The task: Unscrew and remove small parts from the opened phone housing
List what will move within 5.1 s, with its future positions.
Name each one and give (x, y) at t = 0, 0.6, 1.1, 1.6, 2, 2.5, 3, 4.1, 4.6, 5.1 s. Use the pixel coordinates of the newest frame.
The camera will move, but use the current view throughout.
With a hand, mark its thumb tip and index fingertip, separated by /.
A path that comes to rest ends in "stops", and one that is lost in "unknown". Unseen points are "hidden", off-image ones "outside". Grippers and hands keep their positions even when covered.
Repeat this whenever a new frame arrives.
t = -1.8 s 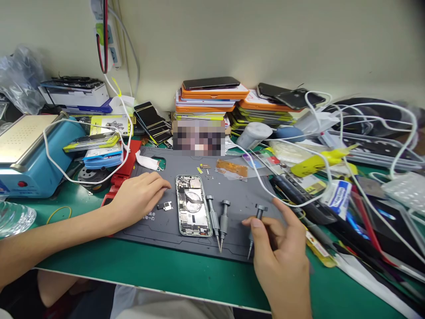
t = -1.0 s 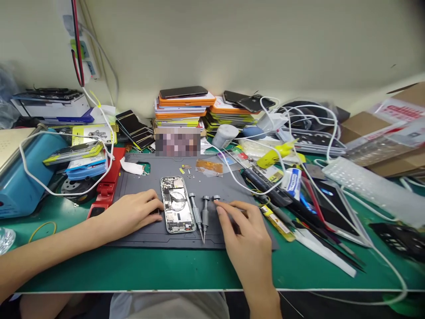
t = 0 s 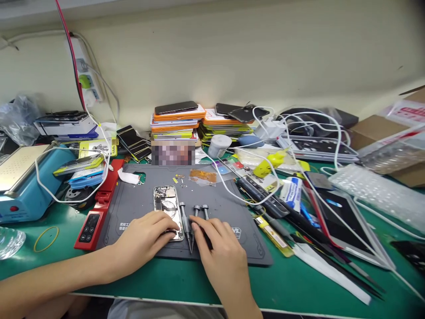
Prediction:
grey precision screwdriver: (196, 219) (196, 219) (196, 219) (196, 219) (193, 228) (178, 198) (157, 208) (193, 219) (190, 226) (188, 226)
left hand: (173, 236)/(176, 232) (174, 233)/(176, 236) (173, 253)/(177, 239) (171, 252)/(178, 237) (170, 256)/(179, 240) (173, 261)/(177, 239) (171, 259)/(179, 239) (174, 256)/(180, 240) (175, 259)/(177, 243) (173, 260)/(176, 246)
right hand: (195, 225)/(191, 220) (195, 225)/(191, 220) (197, 221)/(195, 214) (188, 212)/(202, 225) (188, 213)/(196, 223) (179, 192)/(185, 190) (163, 208)/(156, 208) (192, 214)/(189, 199) (190, 229)/(188, 212) (188, 231)/(187, 213)

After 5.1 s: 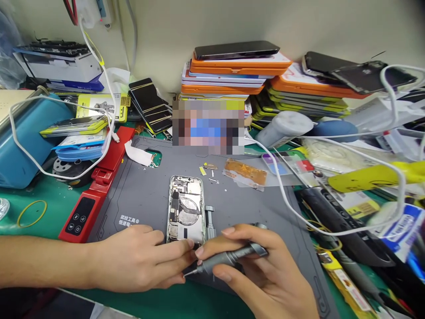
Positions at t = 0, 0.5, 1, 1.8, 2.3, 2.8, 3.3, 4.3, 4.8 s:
grey precision screwdriver: (224, 260) (223, 261) (223, 262) (226, 261) (224, 260) (229, 253) (252, 231) (225, 248) (223, 252)
left hand: (182, 278)/(187, 257) (181, 277)/(186, 258) (179, 269)/(187, 258) (185, 278)/(189, 258) (186, 282)/(189, 258) (183, 279)/(191, 255) (177, 265)/(194, 253) (173, 259)/(194, 252) (173, 261)/(194, 251)
right hand: (220, 262)/(226, 237) (216, 262)/(222, 239) (218, 263)/(223, 240) (224, 264)/(228, 238) (225, 260)/(225, 235) (233, 253)/(234, 225) (241, 234)/(267, 203) (234, 254)/(224, 227) (244, 253)/(227, 240)

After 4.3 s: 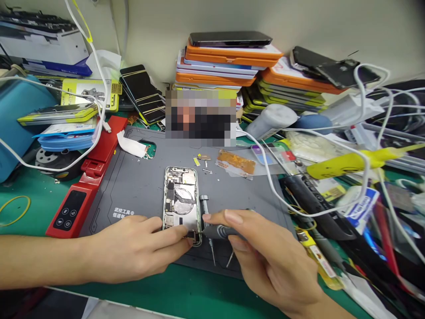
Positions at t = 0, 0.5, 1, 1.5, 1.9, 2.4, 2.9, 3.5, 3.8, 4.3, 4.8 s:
grey precision screwdriver: (221, 232) (219, 236) (218, 234) (218, 234) (215, 235) (214, 234) (215, 239) stops
left hand: (169, 248)/(189, 240) (169, 250)/(189, 239) (167, 252)/(188, 239) (169, 252)/(188, 240) (167, 252)/(187, 238) (165, 250)/(187, 237) (170, 254)/(188, 238) (167, 253)/(188, 239) (170, 255)/(190, 240) (175, 263)/(191, 240) (176, 265)/(188, 239)
right hand: (228, 238)/(223, 211) (238, 236)/(226, 223) (235, 238)/(231, 224) (234, 238)/(225, 222) (231, 237)/(213, 226) (232, 241)/(207, 233) (234, 241)/(217, 232) (237, 237)/(220, 223) (230, 240)/(214, 227) (223, 240)/(213, 232) (224, 241)/(216, 225)

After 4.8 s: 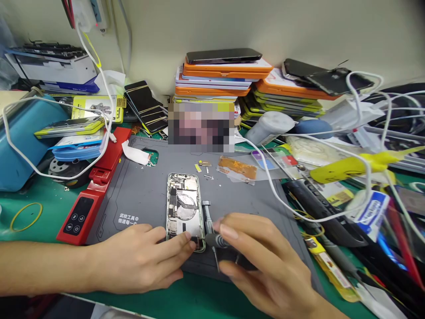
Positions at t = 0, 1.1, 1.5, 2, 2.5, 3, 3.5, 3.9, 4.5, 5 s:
grey precision screwdriver: (218, 240) (220, 225) (178, 225) (191, 214) (222, 227) (209, 232) (211, 235) stops
left hand: (181, 271)/(193, 245) (183, 272)/(193, 245) (181, 271)/(190, 249) (181, 276)/(187, 249) (178, 264)/(189, 248) (183, 267)/(183, 253) (182, 268)/(186, 251) (185, 270)/(184, 254) stops
right hand: (226, 246)/(215, 227) (224, 235)/(235, 235) (190, 228)/(168, 231) (194, 219)/(180, 206) (219, 223)/(219, 188) (217, 234)/(207, 198) (219, 234)/(211, 204) stops

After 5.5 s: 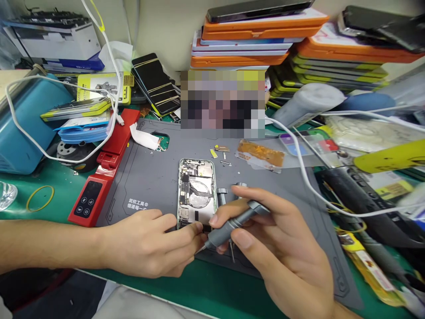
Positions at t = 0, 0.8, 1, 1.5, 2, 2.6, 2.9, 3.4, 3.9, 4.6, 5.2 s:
grey precision screwdriver: (229, 228) (228, 228) (227, 229) (230, 227) (230, 224) (228, 226) (230, 224) (232, 227) (222, 223) (240, 250) (242, 249)
left hand: (189, 250)/(194, 242) (192, 253)/(194, 242) (190, 252)/(191, 241) (194, 261)/(199, 239) (197, 261)/(199, 239) (199, 262)/(196, 242) (197, 262)/(199, 240) (193, 255)/(200, 237) (190, 251)/(201, 236) (200, 257)/(193, 237) (197, 256)/(194, 236)
right hand: (239, 225)/(235, 193) (238, 226)/(232, 194) (239, 223)/(232, 194) (242, 220)/(235, 188) (242, 215)/(234, 184) (239, 220)/(231, 186) (244, 217)/(236, 183) (220, 227)/(227, 203) (213, 226)/(224, 205) (244, 253)/(263, 219) (244, 257)/(269, 223)

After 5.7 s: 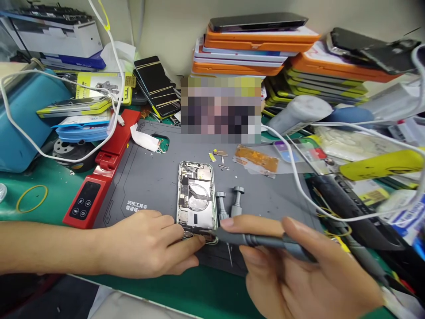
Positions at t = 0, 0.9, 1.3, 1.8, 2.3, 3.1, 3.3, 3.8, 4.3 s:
grey precision screwdriver: (256, 240) (219, 233) (210, 234) (212, 232) (209, 232) (210, 239) (213, 237) (213, 239) (217, 237)
left hand: (196, 256)/(202, 235) (196, 255)/(199, 240) (192, 254)/(198, 240) (185, 238)/(160, 244) (153, 176)/(151, 175) (183, 231)/(169, 241) (191, 237)/(171, 246) (197, 232)/(186, 232) (189, 214)/(173, 234)
right hand: (234, 242)/(275, 219) (218, 240)/(224, 217) (232, 232)/(214, 220) (230, 228)/(211, 217) (235, 237)/(211, 233) (219, 237)/(208, 224) (212, 237)/(212, 219) (210, 236)/(201, 222) (214, 235)/(205, 224)

